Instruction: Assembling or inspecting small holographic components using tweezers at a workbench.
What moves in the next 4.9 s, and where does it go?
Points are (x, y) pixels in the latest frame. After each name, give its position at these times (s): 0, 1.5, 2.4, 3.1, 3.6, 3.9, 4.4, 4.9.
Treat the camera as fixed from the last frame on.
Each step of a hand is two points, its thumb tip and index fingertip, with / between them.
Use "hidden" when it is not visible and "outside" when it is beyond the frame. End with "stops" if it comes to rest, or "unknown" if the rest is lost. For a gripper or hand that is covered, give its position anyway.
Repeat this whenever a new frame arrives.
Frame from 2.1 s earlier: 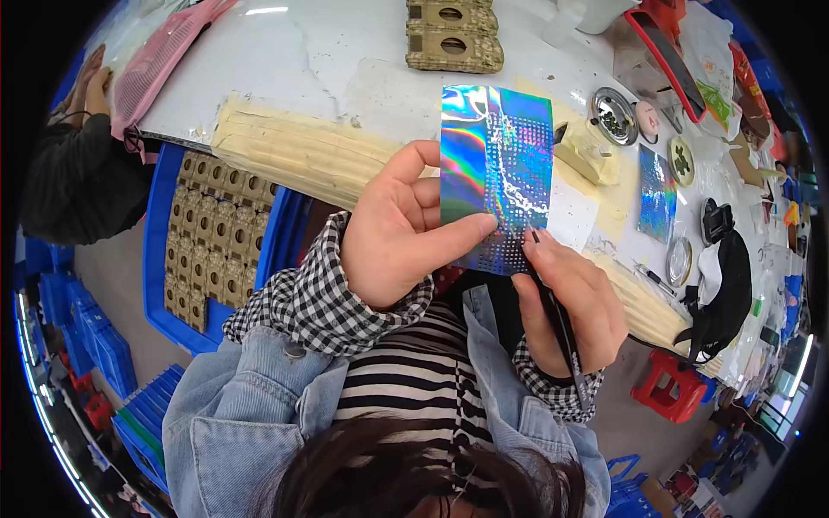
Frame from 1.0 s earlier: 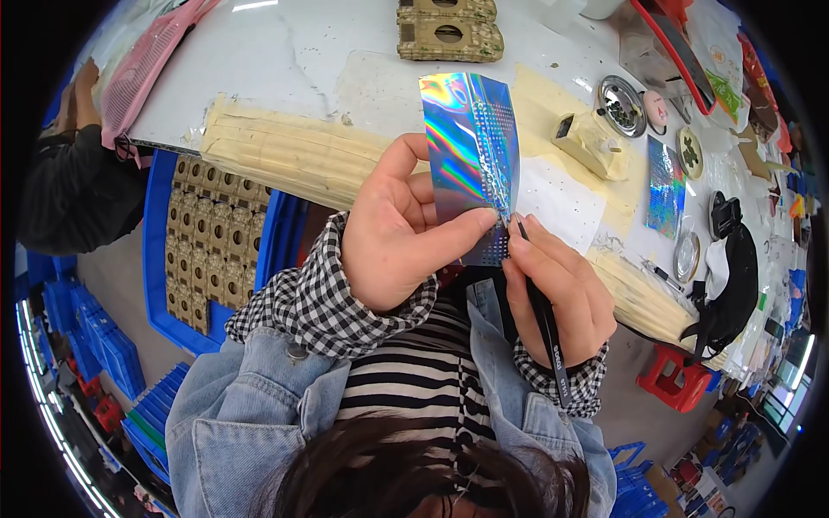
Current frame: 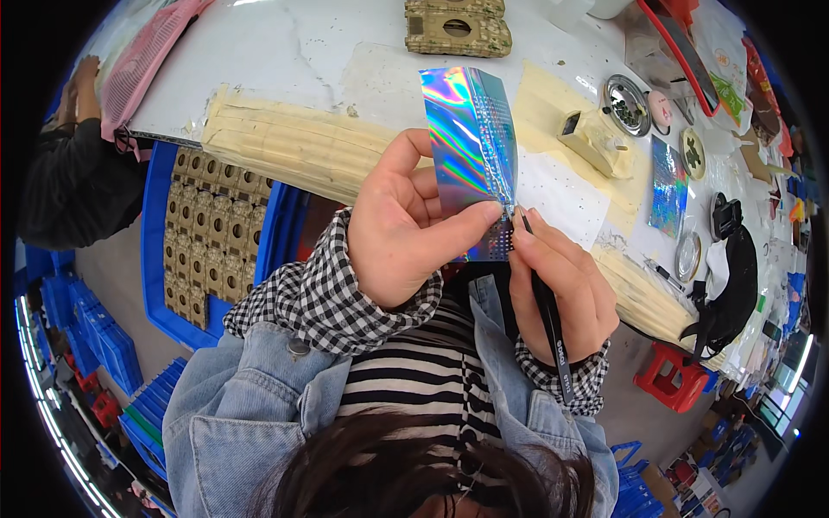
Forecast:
holographic sticker sheet: (475, 161) (491, 172) (475, 154) (467, 156) (463, 152) (465, 155) (464, 161) (463, 162)
black tweezers: (548, 308) (579, 276) (539, 307) (541, 304) (539, 303) (525, 306) (508, 308) (514, 309)
left hand: (488, 212)/(467, 145) (481, 212)/(494, 169) (481, 217)/(467, 148) (479, 205)/(461, 145) (478, 209)/(450, 135) (479, 202)/(458, 139) (478, 197)/(462, 141) (476, 199)/(459, 145)
right hand: (510, 250)/(523, 231) (528, 247)/(562, 241) (506, 258)/(520, 228) (507, 256)/(520, 223) (504, 255)/(517, 223) (495, 252)/(508, 226) (478, 263)/(493, 232) (478, 269)/(491, 235)

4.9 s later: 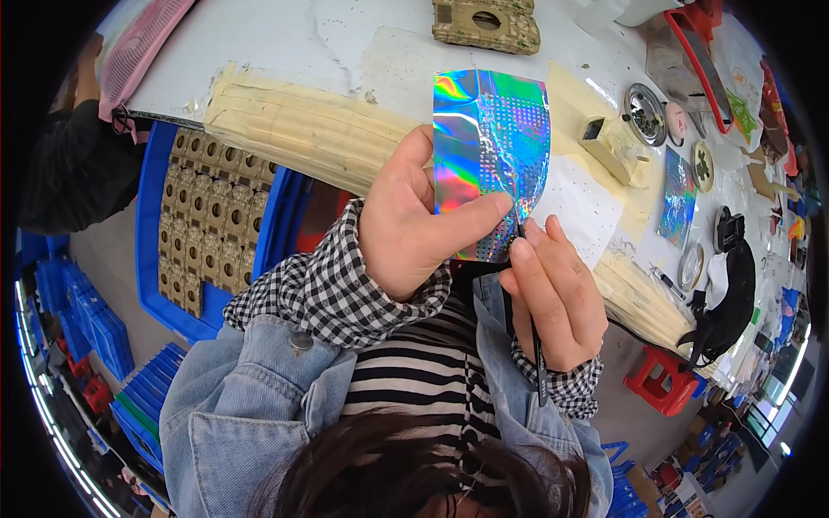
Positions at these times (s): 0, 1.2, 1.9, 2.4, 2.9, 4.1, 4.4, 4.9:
holographic sticker sheet: (491, 161) (491, 160) (491, 158) (530, 193) (502, 186) (494, 192) (488, 192) (499, 193)
black tweezers: (534, 315) (536, 314) (542, 318) (610, 276) (598, 292) (561, 309) (557, 309) (565, 316)
left hand: (503, 200)/(486, 142) (503, 202)/(485, 144) (502, 199)/(484, 138) (517, 243)/(524, 174) (510, 213)/(507, 149) (512, 211)/(483, 139) stops
right hand: (497, 271)/(516, 238) (497, 271)/(517, 239) (501, 280)/(525, 244) (558, 229)/(595, 237) (560, 320)/(617, 226) (524, 254)/(543, 230) (522, 256)/(539, 231) (526, 263)/(552, 239)

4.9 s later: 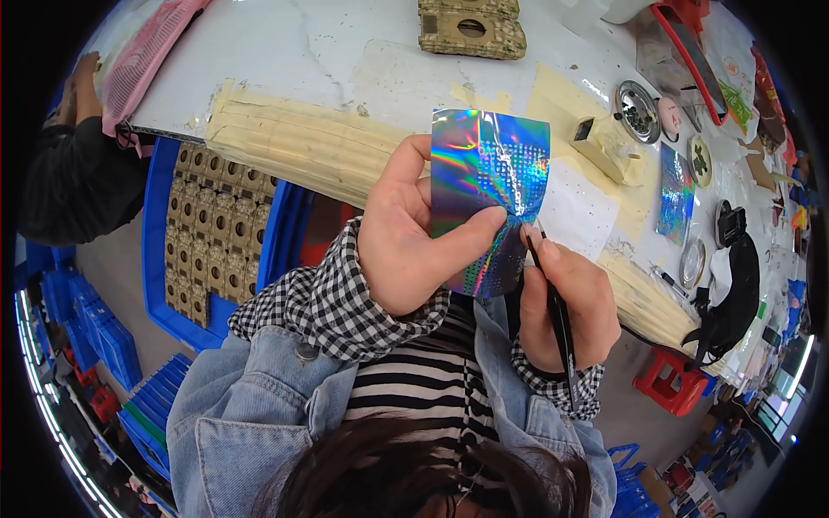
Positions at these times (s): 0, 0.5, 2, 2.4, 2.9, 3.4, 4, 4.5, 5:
holographic sticker sheet: (487, 198) (481, 197) (520, 190) (503, 192) (523, 159) (536, 144) (528, 154) (532, 148) (531, 148)
black tweezers: (558, 317) (549, 313) (624, 285) (571, 350) (634, 323) (572, 268) (573, 278) (570, 279) (562, 283)
left hand: (496, 216)/(472, 149) (495, 217)/(465, 146) (504, 275)/(525, 215) (479, 246)/(492, 212) (484, 204)/(495, 169) (515, 187)/(490, 111) (512, 197)/(487, 114) (510, 196)/(483, 118) (509, 199)/(482, 122)
right hand: (518, 266)/(540, 241) (513, 260)/(533, 234) (592, 221)/(626, 244) (529, 277)/(574, 299) (652, 371)/(647, 278) (525, 239)/(551, 201) (530, 243)/(553, 208) (531, 239)/(549, 208) (530, 236)/(540, 213)

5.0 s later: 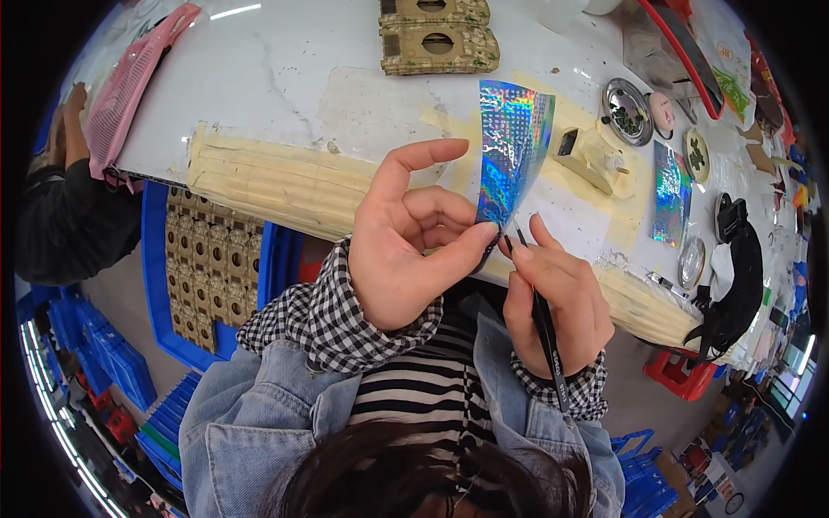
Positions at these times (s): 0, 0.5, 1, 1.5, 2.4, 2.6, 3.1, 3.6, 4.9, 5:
black tweezers: (543, 317) (540, 319) (533, 321) (530, 320) (522, 320) (515, 322) (511, 317) hidden (515, 320) (515, 320)
left hand: (486, 233)/(455, 149) (480, 232)/(453, 153) (479, 233)/(452, 153) (476, 233)/(448, 153) (478, 235)/(449, 158) (475, 231)/(447, 158) stops
right hand: (511, 267)/(517, 249) (509, 267)/(513, 248) (501, 271)/(506, 254) (498, 272)/(501, 254) (489, 277)/(499, 251) (487, 274)/(494, 249) (483, 276)/(494, 246) unknown

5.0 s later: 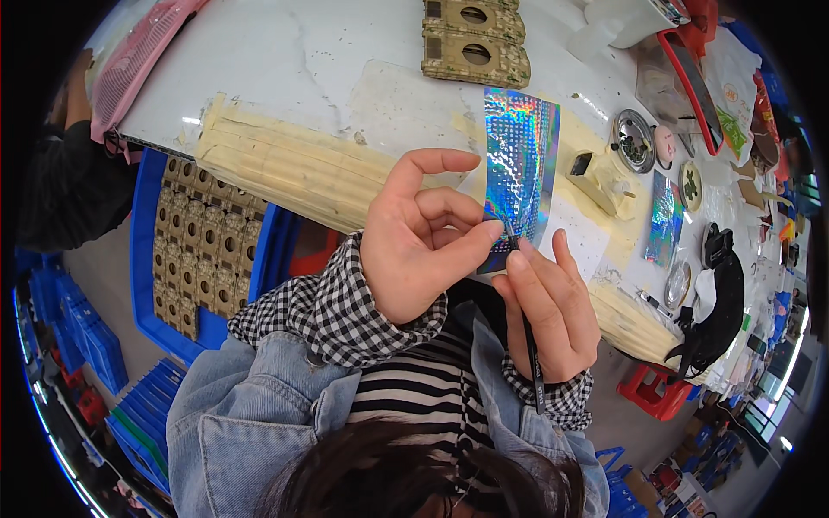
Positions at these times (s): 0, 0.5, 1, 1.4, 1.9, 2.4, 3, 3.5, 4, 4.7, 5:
holographic sticker sheet: (519, 179) (518, 180) (518, 181) (517, 182) (510, 188) (513, 186) (503, 195) stops
left hand: (493, 232)/(469, 163) (492, 231)/(463, 162) (488, 230)/(460, 161) (489, 229)/(464, 164) (485, 225)/(461, 155) (489, 229)/(462, 160) (485, 229)/(461, 156) (486, 232)/(460, 162) (485, 229)/(460, 170) stops

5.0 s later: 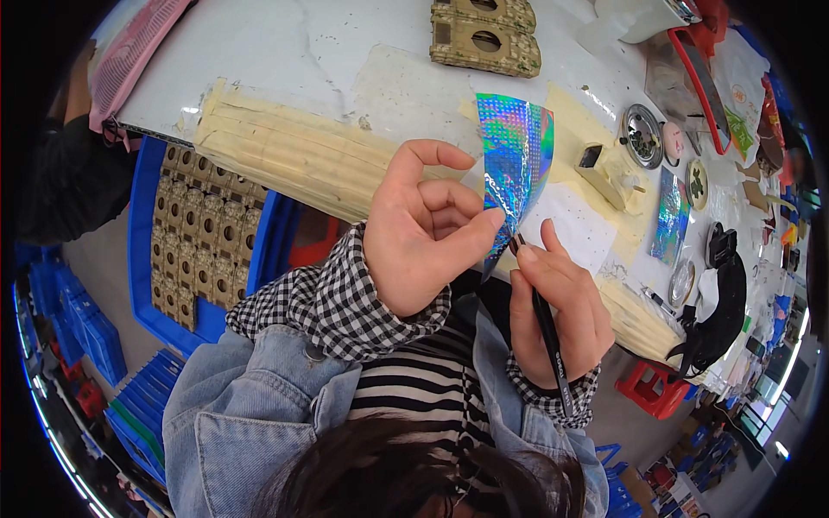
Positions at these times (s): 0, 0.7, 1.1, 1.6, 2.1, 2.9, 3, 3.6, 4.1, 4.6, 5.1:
holographic sticker sheet: (513, 181) (518, 180) (517, 179) (517, 179) (515, 178) (434, 123) (432, 126) (422, 133) (445, 149) (500, 197) (505, 191)
black tweezers: (545, 320) (540, 323) (536, 323) (532, 324) (536, 323) (533, 290) (524, 291) (516, 287) (582, 317) (523, 348) (525, 343)
left hand: (490, 222)/(466, 162) (494, 216)/(459, 166) (489, 218)/(463, 162) (489, 216)/(463, 162) (493, 215)/(459, 164) (402, 154)/(364, 110) (395, 153)/(359, 111) (380, 159)/(348, 115) (408, 184)/(380, 126) (466, 230)/(441, 155) (479, 235)/(452, 161)
right hand: (512, 266)/(525, 253) (505, 273)/(520, 254) (500, 272)/(517, 252) (494, 278)/(511, 254) (494, 278)/(513, 255) (514, 248)/(524, 230) (508, 248)/(517, 227) (508, 255)/(513, 243) (551, 290)/(563, 250) (464, 327)/(505, 284) (492, 296)/(507, 277)

